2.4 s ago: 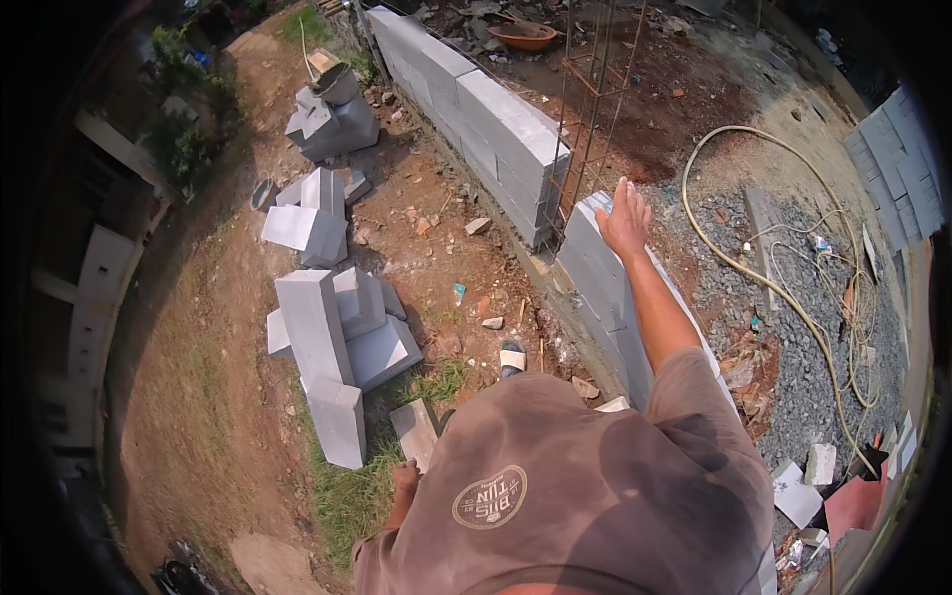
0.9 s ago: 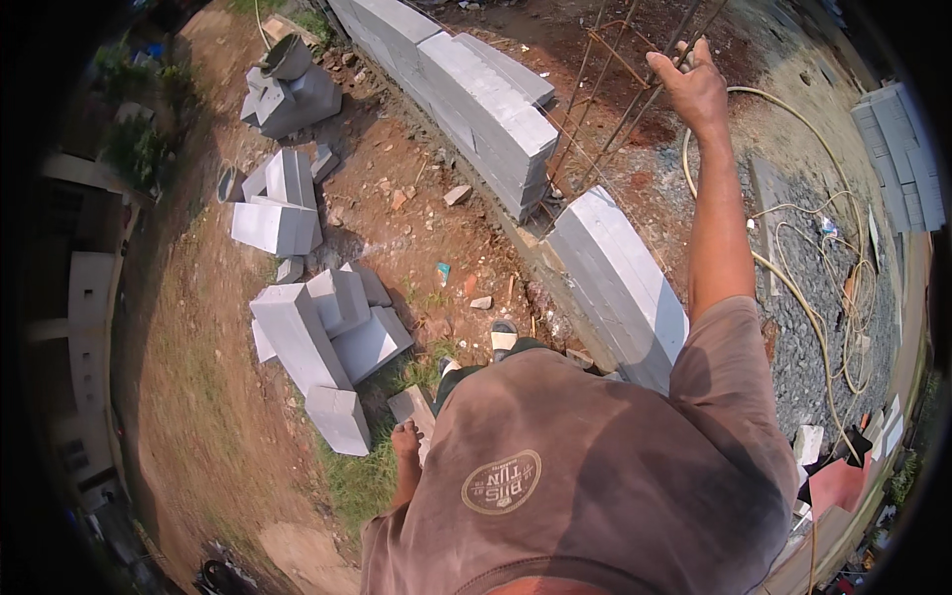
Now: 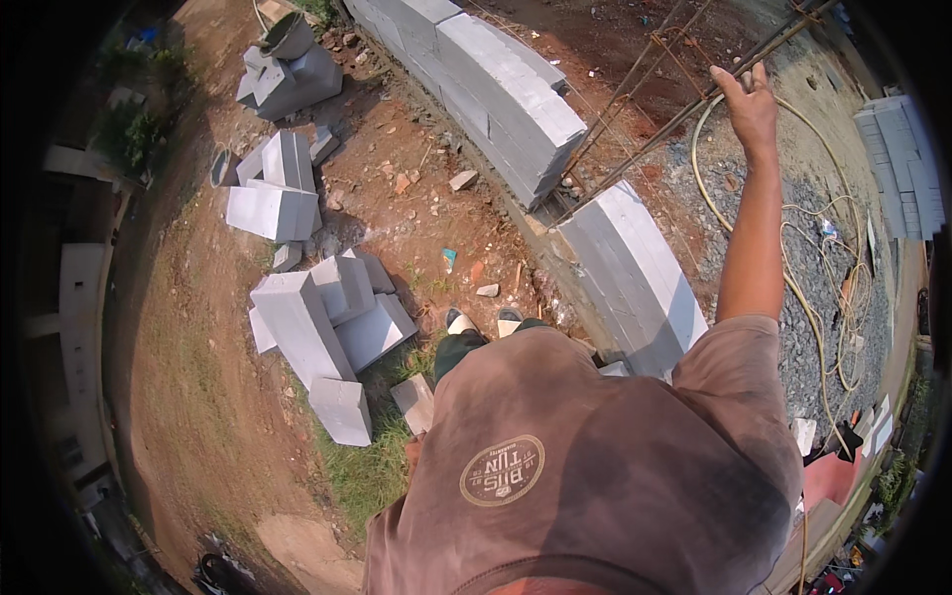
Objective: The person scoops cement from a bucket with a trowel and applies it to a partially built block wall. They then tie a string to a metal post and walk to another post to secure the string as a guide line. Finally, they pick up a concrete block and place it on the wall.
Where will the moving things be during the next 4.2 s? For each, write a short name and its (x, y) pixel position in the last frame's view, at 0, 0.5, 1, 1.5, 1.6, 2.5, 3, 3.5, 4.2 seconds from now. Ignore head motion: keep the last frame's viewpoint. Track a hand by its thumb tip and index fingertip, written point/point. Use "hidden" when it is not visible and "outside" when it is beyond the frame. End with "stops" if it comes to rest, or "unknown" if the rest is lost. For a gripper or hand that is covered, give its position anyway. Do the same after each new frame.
left hand: (419, 427)/(423, 435) (336, 328)/(340, 331) (370, 381)/(373, 393) (351, 361)/(357, 366) (355, 370)/(360, 375) (364, 395)/(369, 400) (399, 369)/(402, 378) (272, 222)/(275, 229) (338, 215)/(345, 221)
right hand: (716, 69)/(735, 60) (694, 84)/(719, 72) (700, 64)/(779, 86) (696, 44)/(780, 74) (700, 50)/(781, 80) (452, 131)/(459, 120) (414, 159)/(421, 156) (426, 113)/(433, 116) (350, 48)/(356, 51)

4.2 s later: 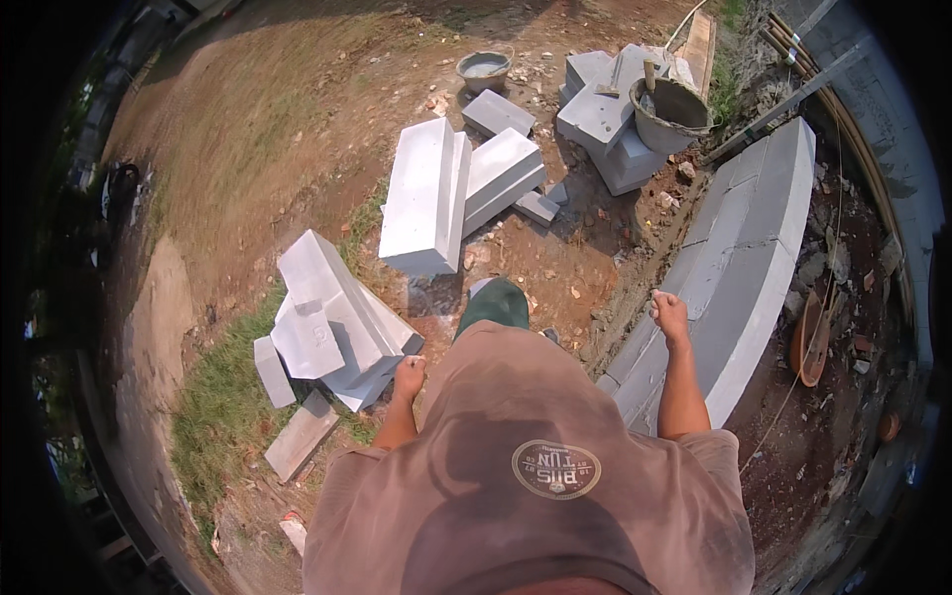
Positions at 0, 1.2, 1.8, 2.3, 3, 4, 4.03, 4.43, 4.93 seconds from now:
left hand: (423, 360)/(422, 365) (434, 206)/(434, 214) (510, 254)/(510, 265) (504, 299)/(508, 311) (487, 277)/(488, 286) (451, 164)/(440, 169) (454, 164)/(447, 167) (444, 169)/(422, 178) (436, 180)/(412, 183)
right hand: (653, 292)/(650, 295) (617, 255)/(618, 261) (572, 98)/(576, 104) (545, 121)/(549, 127) (544, 114)/(551, 119) (535, 146)/(542, 147) (530, 147)/(536, 147) (508, 132)/(517, 133) (540, 117)/(549, 132)

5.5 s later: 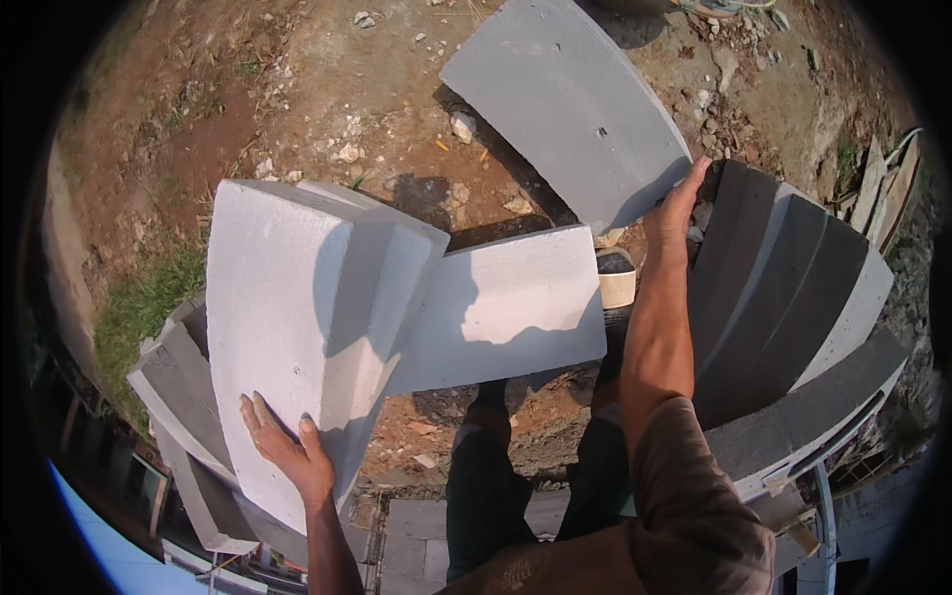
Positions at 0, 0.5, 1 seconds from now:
short grey concrete block: (573, 112) (534, 76) (520, 90)
left hand: (305, 420)/(255, 398) (308, 404)/(255, 385) (331, 385)/(270, 368)
right hand: (707, 160)/(683, 151) (611, 74)/(661, 47) (521, 73)/outside

